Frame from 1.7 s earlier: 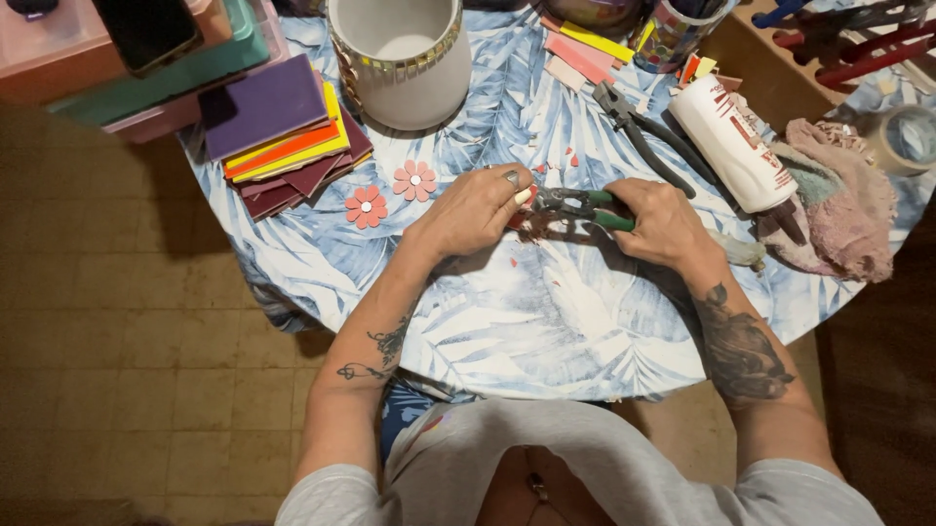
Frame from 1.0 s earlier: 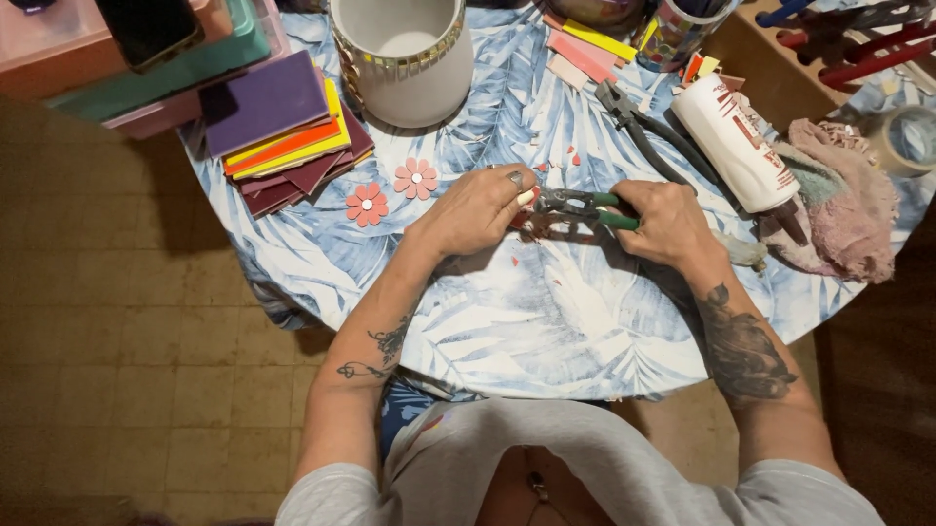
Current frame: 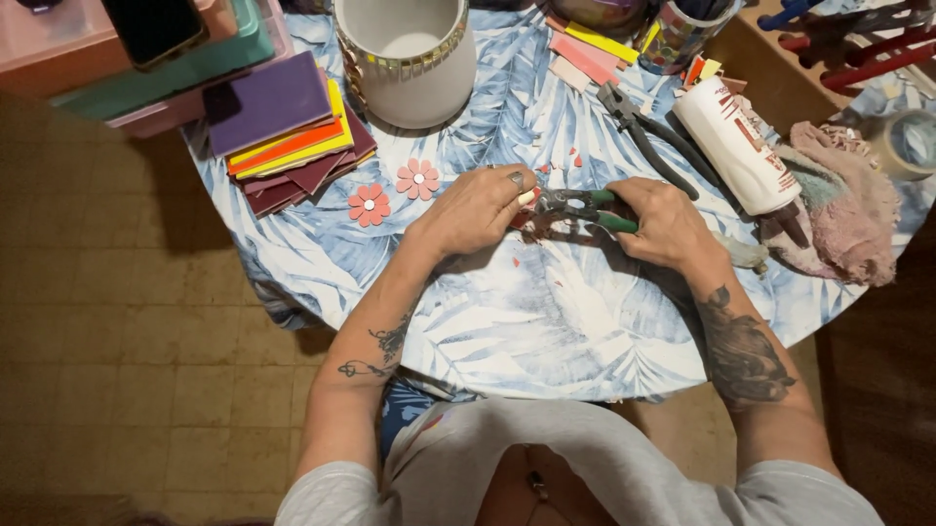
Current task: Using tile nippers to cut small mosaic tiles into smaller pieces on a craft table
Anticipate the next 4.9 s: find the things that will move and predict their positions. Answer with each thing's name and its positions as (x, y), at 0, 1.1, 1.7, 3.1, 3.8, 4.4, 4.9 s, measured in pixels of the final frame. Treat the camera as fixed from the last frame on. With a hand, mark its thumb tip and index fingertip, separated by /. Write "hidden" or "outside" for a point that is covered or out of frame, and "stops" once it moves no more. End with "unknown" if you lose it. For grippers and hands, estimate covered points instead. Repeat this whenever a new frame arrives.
green-handled tile nippers: (582, 206) (581, 209) (581, 208) (582, 208) (605, 186) (599, 213) (591, 211)
left hand: (527, 196)/(525, 204) (527, 203)/(524, 212) (526, 202)/(522, 211) (528, 205)/(520, 215) (551, 225)/(538, 224) (570, 220)/(570, 225) (570, 224)/(572, 211)
right hand: (600, 218)/(603, 192) (606, 221)/(604, 199) (605, 223)/(605, 200) (606, 225)/(604, 201) (595, 217)/(597, 199) (587, 224)/(582, 224) (568, 245)/(578, 201)

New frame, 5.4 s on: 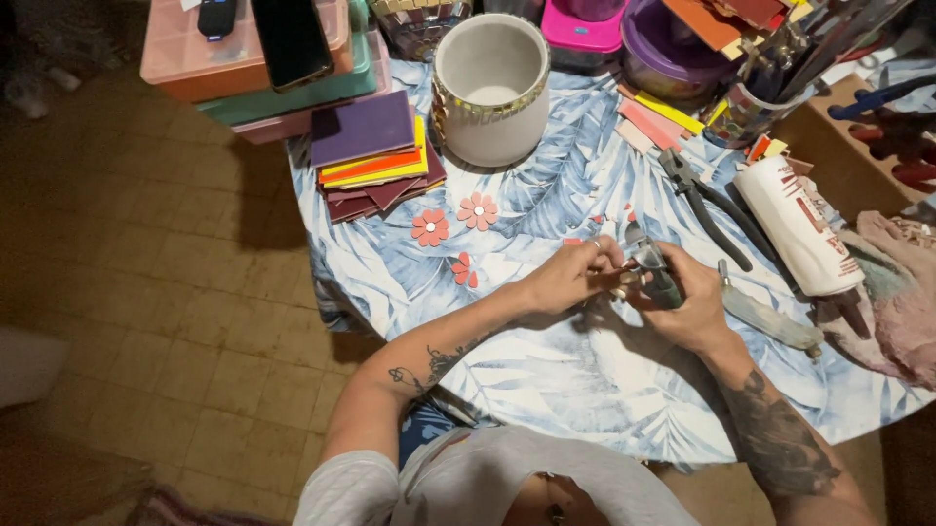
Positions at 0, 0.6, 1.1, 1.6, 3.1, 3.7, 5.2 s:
green-handled tile nippers: (652, 267) (651, 246) (634, 251) stops
small coral-red tile piece: hidden (589, 209) (603, 219) (600, 219) (597, 228) stops
left hand: (626, 279)/(619, 270) (585, 210)/(575, 234) (594, 217)/(581, 239) (591, 222)/(581, 239) stops
right hand: (627, 285)/(643, 255) (666, 271)/(664, 241) (645, 277)/(652, 248) (648, 273)/(649, 253) (657, 279)/(657, 258) (648, 277)/(649, 250) (646, 275)/(648, 253)

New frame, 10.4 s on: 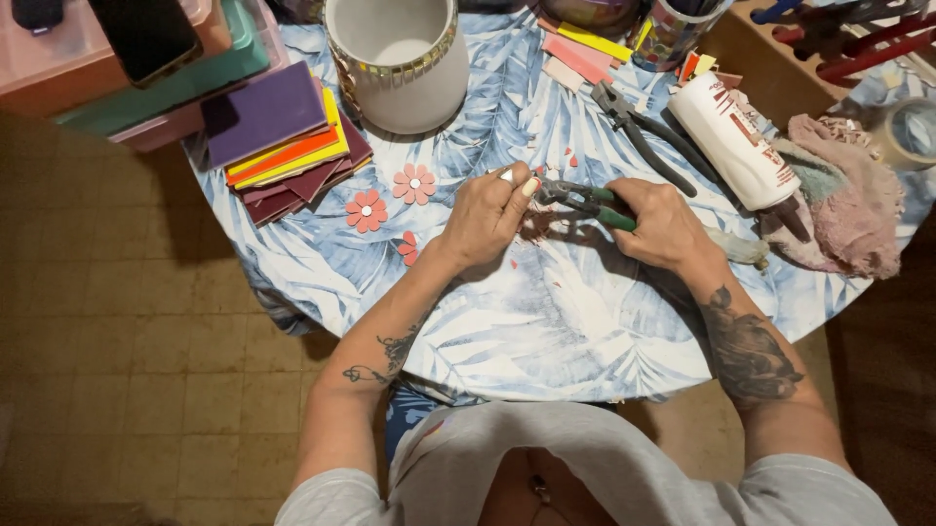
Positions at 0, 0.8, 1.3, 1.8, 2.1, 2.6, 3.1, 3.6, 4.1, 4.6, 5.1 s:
green-handled tile nippers: (584, 200) (582, 203) (582, 202) (582, 204) (582, 204) (584, 205) (580, 208) (583, 210) (584, 214) (585, 221) (631, 161)
small coral-red tile piece: (537, 187) (535, 193) (534, 191) (535, 194) (536, 194) (536, 194) (535, 200) (535, 200) (535, 207) (536, 213) (541, 164)
left hand: (530, 186)/(522, 204) (528, 188)/(520, 207) (528, 187)/(520, 206) (527, 189)/(519, 206) (527, 190)/(519, 207) (526, 191)/(521, 208) (525, 199)/(522, 211) (526, 201)/(525, 213) (528, 208)/(520, 221) (528, 218)/(520, 226) (531, 167)/(544, 171)
right hand: (605, 218)/(600, 200) (600, 219)/(594, 195) (598, 217)/(599, 196) (598, 217)/(600, 200) (601, 219)/(601, 205) (601, 217)/(602, 208) (598, 226)/(596, 199) (601, 218)/(605, 211) (607, 228)/(601, 207) (607, 236)/(601, 216) (608, 197)/(610, 193)

